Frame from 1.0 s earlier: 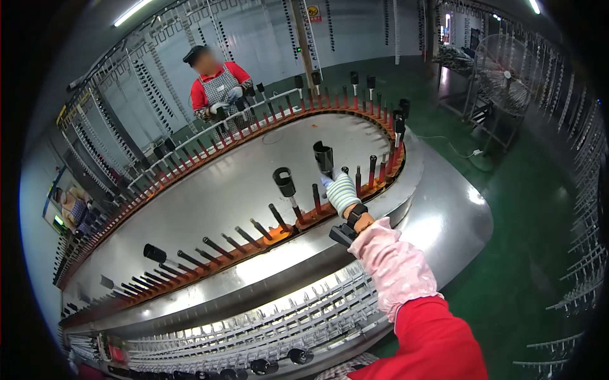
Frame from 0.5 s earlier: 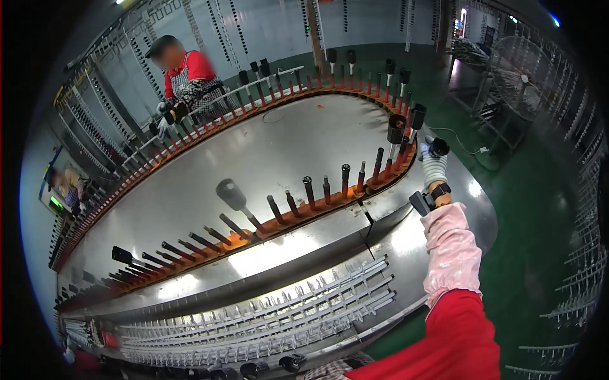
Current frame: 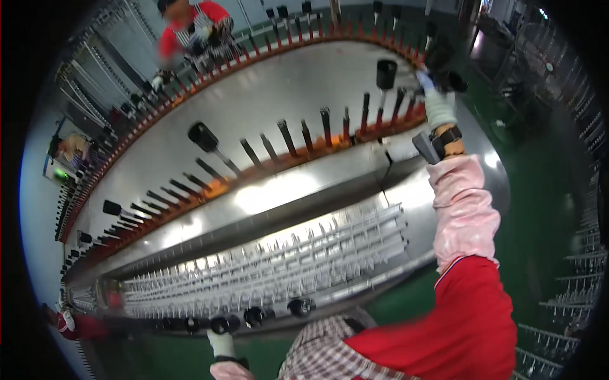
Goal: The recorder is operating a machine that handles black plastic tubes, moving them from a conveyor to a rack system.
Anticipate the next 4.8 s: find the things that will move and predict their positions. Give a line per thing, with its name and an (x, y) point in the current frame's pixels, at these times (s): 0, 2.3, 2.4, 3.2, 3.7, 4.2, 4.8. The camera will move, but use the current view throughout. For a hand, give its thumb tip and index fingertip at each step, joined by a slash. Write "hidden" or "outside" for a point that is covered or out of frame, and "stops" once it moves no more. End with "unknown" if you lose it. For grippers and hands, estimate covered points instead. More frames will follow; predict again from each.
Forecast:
metal peg rack: (262, 324) (523, 285) (525, 312) hidden hidden hidden hidden
black plastic tube: (454, 83) (551, 284) hidden hidden hidden hidden hidden
black plastic tube: (438, 57) (575, 320) hidden hidden hidden hidden hidden
left hand: (223, 327)/(214, 323) (541, 293)/(533, 266) (561, 304)/(553, 279) unknown
right hand: (420, 74)/(422, 70) (510, 268)/(517, 260) (501, 301)/(510, 294) outside outside outside outside

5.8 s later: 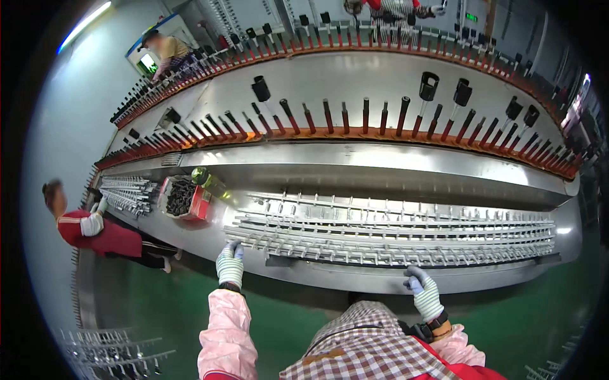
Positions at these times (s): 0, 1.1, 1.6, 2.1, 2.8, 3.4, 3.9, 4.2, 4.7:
metal peg rack: (385, 254) (396, 218) (466, 205) (426, 209) (453, 200) (448, 208) (434, 232) (424, 278) (350, 218)
left hand: (242, 246)/(240, 242) (277, 161)/(279, 151) (318, 209)/(315, 192) (318, 184)/(318, 176) (351, 173)/(344, 170) (352, 172)/(345, 162) (340, 191)/(337, 181) (340, 176)/(346, 169) (178, 84)/(177, 84)
right hand: (415, 279)/(412, 270) (420, 210)/(420, 208) (506, 192)/(497, 188) (477, 192)/(474, 189) (498, 180)/(492, 174) (494, 185)/(485, 178) (485, 230)/(483, 225) (496, 297)/(492, 286) (307, 158)/(320, 159)

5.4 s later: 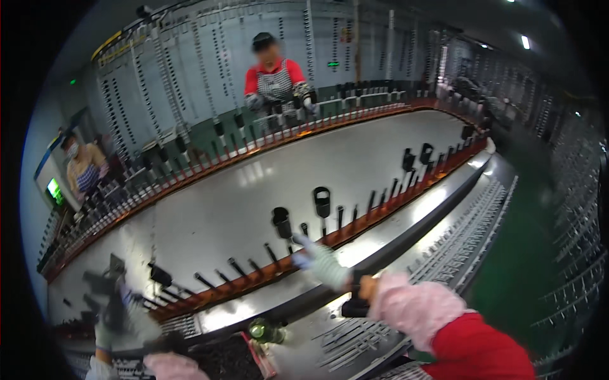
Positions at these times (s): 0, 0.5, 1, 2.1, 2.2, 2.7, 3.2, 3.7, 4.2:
black plastic tube: (112, 313) outside outside (471, 358) (477, 355) (497, 249) (451, 237) (511, 261) (576, 227)
black plastic tube: (100, 285) outside outside (490, 332) (499, 321) (549, 224) stops
black plastic tube: (282, 223) (407, 189) (479, 214) (516, 295) (521, 286) (540, 224) stops
black plastic tube: hidden (420, 156) (459, 194) (464, 321) stops
black plastic tube: hidden hidden hidden hidden hidden (504, 187) (485, 210) (537, 208) (574, 183)
black plastic tube: hidden hidden hidden hidden hidden hidden hidden (517, 151) (536, 148)
left hand: (136, 295)/(139, 291) outside outside (471, 346)/(466, 344) (482, 338)/(474, 338) (507, 237)/(501, 234) (462, 221)/(457, 223) (508, 231)/(500, 233) (561, 211)/(553, 215)
right hand: (296, 257)/(296, 238) (390, 188)/(392, 190) (452, 230)/(448, 225) (492, 314)/(489, 312) (499, 304)/(495, 300) (520, 263)/(514, 260) (502, 183)/(500, 176) (513, 162)/(511, 162) (529, 156)/(525, 154)

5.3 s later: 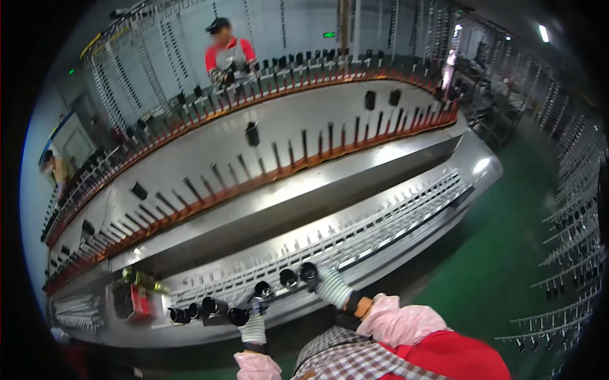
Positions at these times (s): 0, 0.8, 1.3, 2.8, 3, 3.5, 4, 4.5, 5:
black plastic tube: (238, 316) (233, 283) hidden hidden hidden hidden hidden hidden hidden
black plastic tube: (264, 291) (287, 263) stops
black plastic tube: (308, 273) (305, 254) hidden (283, 278) stops
black plastic tube: (288, 278) (317, 250) stops
black plastic tube: hidden (432, 87) (432, 87) (283, 277) (281, 266) hidden hidden hidden (338, 258)
black plastic tube: hidden hidden (416, 94) (317, 265) (311, 257) hidden hidden hidden hidden
black plastic tube: hidden hidden hidden hidden hidden (395, 83) (335, 113) (333, 101) (318, 283)
black plastic tube: hidden hidden hidden hidden hidden hidden (434, 96) (411, 98) (401, 211)
left hand: (258, 297)/(254, 290) (259, 311)/(257, 300) (314, 145)/(306, 142) (295, 282)/(293, 280) (291, 272)/(288, 271) (353, 243)/(348, 234) (307, 131)/(298, 133) (321, 125)/(304, 128) (318, 287)/(310, 283)
right hand: (309, 281)/(304, 273) (310, 272)/(308, 264) (358, 237)/(346, 227) (314, 278)/(313, 277) (316, 274)/(310, 268) (313, 281)/(301, 267) (415, 154)/(411, 147) (399, 113)/(398, 113) (369, 243)/(359, 236)

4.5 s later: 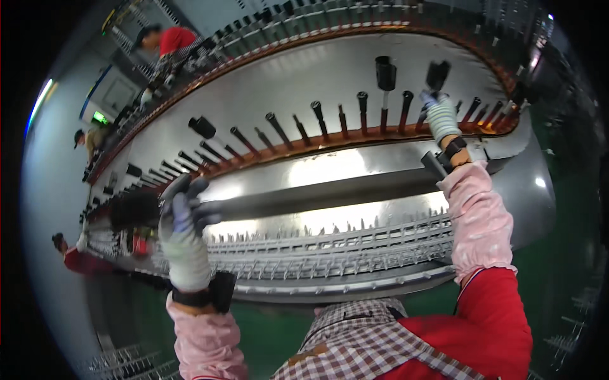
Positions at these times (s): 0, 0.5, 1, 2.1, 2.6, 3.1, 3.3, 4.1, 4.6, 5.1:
black plastic tube: (138, 209) (210, 314) (275, 274) hidden hidden hidden hidden (256, 283) hidden hidden
black plastic tube: (438, 76) (263, 310) (289, 287) hidden hidden hidden hidden (324, 344) stops
black plastic tube: hidden hidden hidden (374, 87) (303, 121) outside (313, 352) (316, 298) hidden hidden
black plastic tube: hidden hidden hidden hidden (518, 86) (521, 103) (431, 250) (331, 266) hidden hidden
black plastic tube: hidden hidden hidden hidden hidden hidden hidden (464, 75) (406, 80) (536, 118)
left hand: (177, 195)/(184, 179) (242, 300)/(243, 291) (288, 282)/(280, 273) (377, 113)/(366, 107) (319, 127)/(316, 121) (329, 327)/(322, 312) (327, 308)/(324, 295) (329, 273)/(326, 270) (312, 296)/(310, 294) (302, 296)/(304, 296)
right hand: (419, 95)/(419, 93) (284, 288)/(276, 277) (302, 284)/(302, 279) (450, 214)/(448, 195) (494, 123)/(498, 113) (500, 118)/(493, 112) (407, 263)/(403, 250) (365, 265)/(359, 248) (399, 110)/(403, 98) (518, 104)/(517, 106)

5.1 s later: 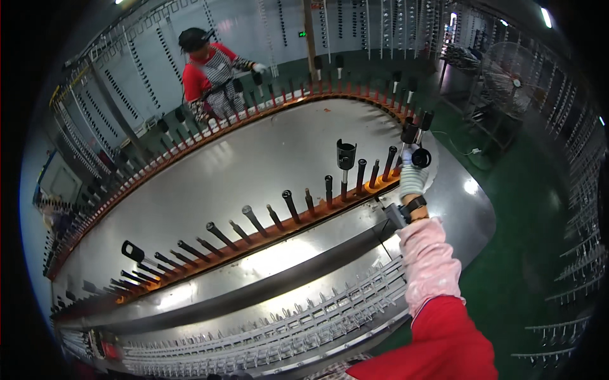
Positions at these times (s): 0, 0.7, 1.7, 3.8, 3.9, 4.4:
metal peg rack: (300, 363) (300, 363) (300, 363) (259, 364) (259, 363) (259, 358)
black plastic tube: (421, 158) (335, 361) (304, 328) (282, 342) stops
black plastic tube: (409, 132) (305, 350) outside stops
black plastic tube: hidden hidden hidden (328, 352) (328, 350) (341, 306)
left hand: (237, 378)/(240, 377) (242, 377)/(238, 371) (256, 347)/(256, 348) (235, 355)/(233, 353) (235, 355)/(234, 354) (235, 350)/(234, 350)
right hand: (397, 151)/(398, 152) (309, 336)/(300, 329) (306, 335)/(307, 330) (318, 330)/(315, 332) (320, 329)/(317, 331) (342, 323)/(335, 315)

